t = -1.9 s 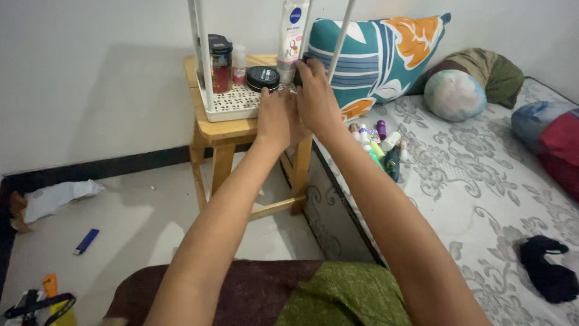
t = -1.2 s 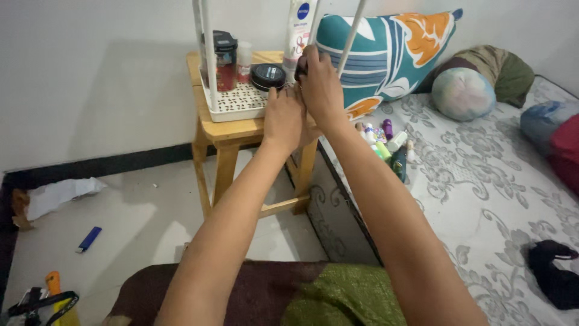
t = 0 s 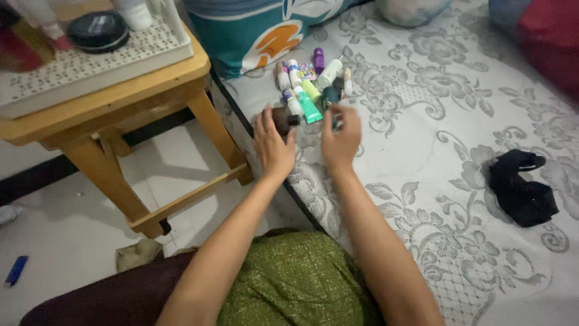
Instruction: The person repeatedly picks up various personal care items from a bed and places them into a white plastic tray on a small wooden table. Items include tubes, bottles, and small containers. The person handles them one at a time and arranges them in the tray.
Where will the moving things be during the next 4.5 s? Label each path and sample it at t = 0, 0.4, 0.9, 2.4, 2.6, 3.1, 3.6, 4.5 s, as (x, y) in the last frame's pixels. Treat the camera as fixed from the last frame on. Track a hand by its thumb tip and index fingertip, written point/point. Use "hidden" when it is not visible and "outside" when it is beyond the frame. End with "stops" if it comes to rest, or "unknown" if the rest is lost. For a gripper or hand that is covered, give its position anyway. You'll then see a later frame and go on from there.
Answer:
dark square perfume bottle: (283, 120) (266, 95) (266, 83) (260, 81) stops
round black tin: (98, 32) (98, 32) (98, 32) (98, 32) (98, 32) (108, 38) (109, 16) (330, 109)
left hand: (295, 132)/(270, 105) (277, 90)/(247, 76) (279, 88)/(248, 72) (126, 97)/(76, 61) (126, 108)/(80, 70) (127, 109)/(49, 49) (129, 109)/(70, 63) (292, 138)/(283, 105)
right hand: (328, 115)/(333, 110) (326, 115)/(340, 102) (323, 118)/(342, 100) (136, 99)/(145, 86) (82, 62)/(72, 31) (83, 55)/(72, 2) (77, 41)/outside (322, 127)/(340, 101)

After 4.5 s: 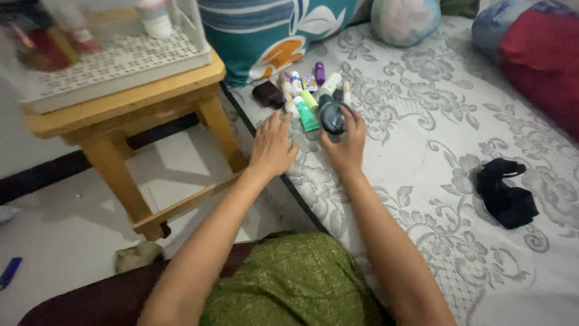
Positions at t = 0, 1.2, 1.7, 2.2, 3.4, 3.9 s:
round black tin: (332, 118) (311, 72) stops
white Nivea tube: (155, 16) (155, 16) (155, 16) (155, 16) (147, 28) (289, 114)
left hand: (296, 143)/(289, 112) (304, 127)/(272, 93) (246, 135)/(240, 127) (172, 87)/(141, 63) (178, 83)/(113, 27) (237, 123)/(227, 86)
right hand: (325, 134)/(343, 110) (310, 132)/(349, 120) (288, 149)/(327, 135) (208, 110)/(233, 113) (152, 20)/(152, 19) (315, 111)/(324, 114)

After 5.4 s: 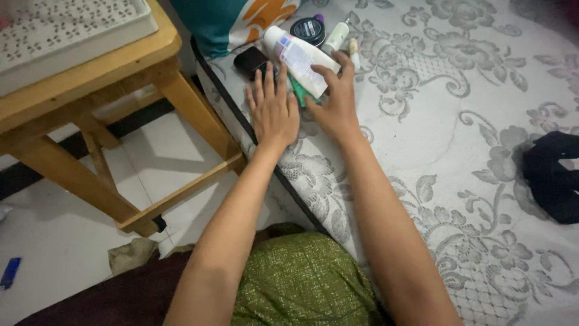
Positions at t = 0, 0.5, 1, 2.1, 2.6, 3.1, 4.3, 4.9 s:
white Nivea tube: (301, 62) (292, 52) stops
small white and pink bottle: outside outside outside outside outside outside (339, 75) (315, 38)
left hand: (292, 96)/(281, 63) (303, 93)/(289, 62) (301, 95)/(260, 59) (37, 81)/outside (89, 82)/outside (86, 86)/outside (306, 99)/(286, 64) (312, 106)/(297, 64)
right hand: (307, 97)/(314, 66) (312, 90)/(322, 64) (307, 101)/(357, 80) (136, 101)/(173, 94) outside outside (335, 81)/(358, 60) (312, 74)/(324, 50)

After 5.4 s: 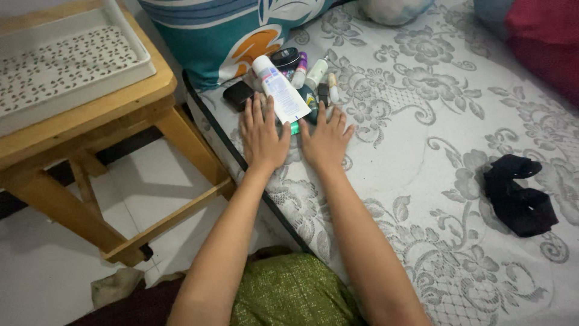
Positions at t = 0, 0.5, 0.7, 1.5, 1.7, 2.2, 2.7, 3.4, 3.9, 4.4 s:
red jar with black lid: outside outside outside outside outside outside (94, 75) (337, 80) (332, 68) (349, 70)
left hand: (288, 125)/(267, 95) (291, 131)/(247, 104) (289, 146)/(252, 119) (41, 114)/outside (58, 120)/(10, 102) (76, 124)/(32, 98) (87, 113)/(1, 70) (285, 127)/(269, 92) (295, 115)/(278, 82) (290, 101)/(275, 72)
right hand: (300, 122)/(326, 102) (298, 131)/(337, 119) (293, 144)/(332, 127) (173, 137)/(200, 139) outside outside (87, 99)/(108, 37) (325, 85)/(360, 74) (333, 92)/(359, 73) (339, 89)/(367, 71)

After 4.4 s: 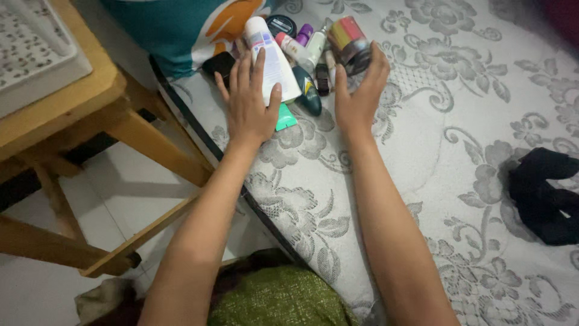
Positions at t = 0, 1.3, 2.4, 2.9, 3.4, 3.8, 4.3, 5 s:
green tube: (284, 117) (286, 116) (266, 119) (245, 134) outside outside outside outside
left hand: (280, 88)/(259, 51) (262, 119)/(260, 106) (282, 126)/(259, 95) (195, 159)/(188, 132) (61, 97)/(29, 66) (57, 86)/(39, 67) (72, 91)/(31, 45) (52, 78)/(39, 58)
right hand: (340, 70)/(374, 46) (284, 128)/(300, 113) (281, 128)/(282, 108) (235, 153)/(255, 144) outside/(21, 23) outside outside outside

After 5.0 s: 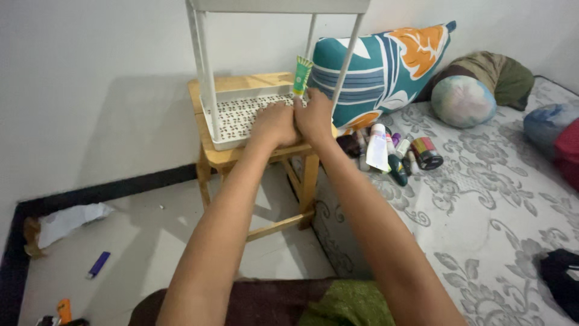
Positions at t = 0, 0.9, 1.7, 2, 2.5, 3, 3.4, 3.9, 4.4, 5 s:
white Nivea tube: (377, 149) (377, 149) (375, 156) (380, 164) (396, 174) (387, 176) (379, 186) (357, 123) (313, 75) (313, 87)
left hand: (298, 132)/(290, 121) (377, 195)/(373, 179) (368, 170)/(364, 175) (374, 178)/(370, 182) (394, 179)/(385, 161) (384, 177)/(380, 161) (365, 208)/(370, 179) (313, 143)/(298, 124) (305, 142)/(294, 132) (303, 134)/(295, 120)
right hand: (294, 93)/(305, 87) (379, 193)/(386, 194) (377, 182)/(392, 173) (374, 180)/(388, 161) (395, 181)/(395, 183) (378, 185)/(385, 175) (383, 200)/(390, 182) (342, 139)/(348, 138) (302, 95)/(313, 101) (312, 131)/(313, 117)

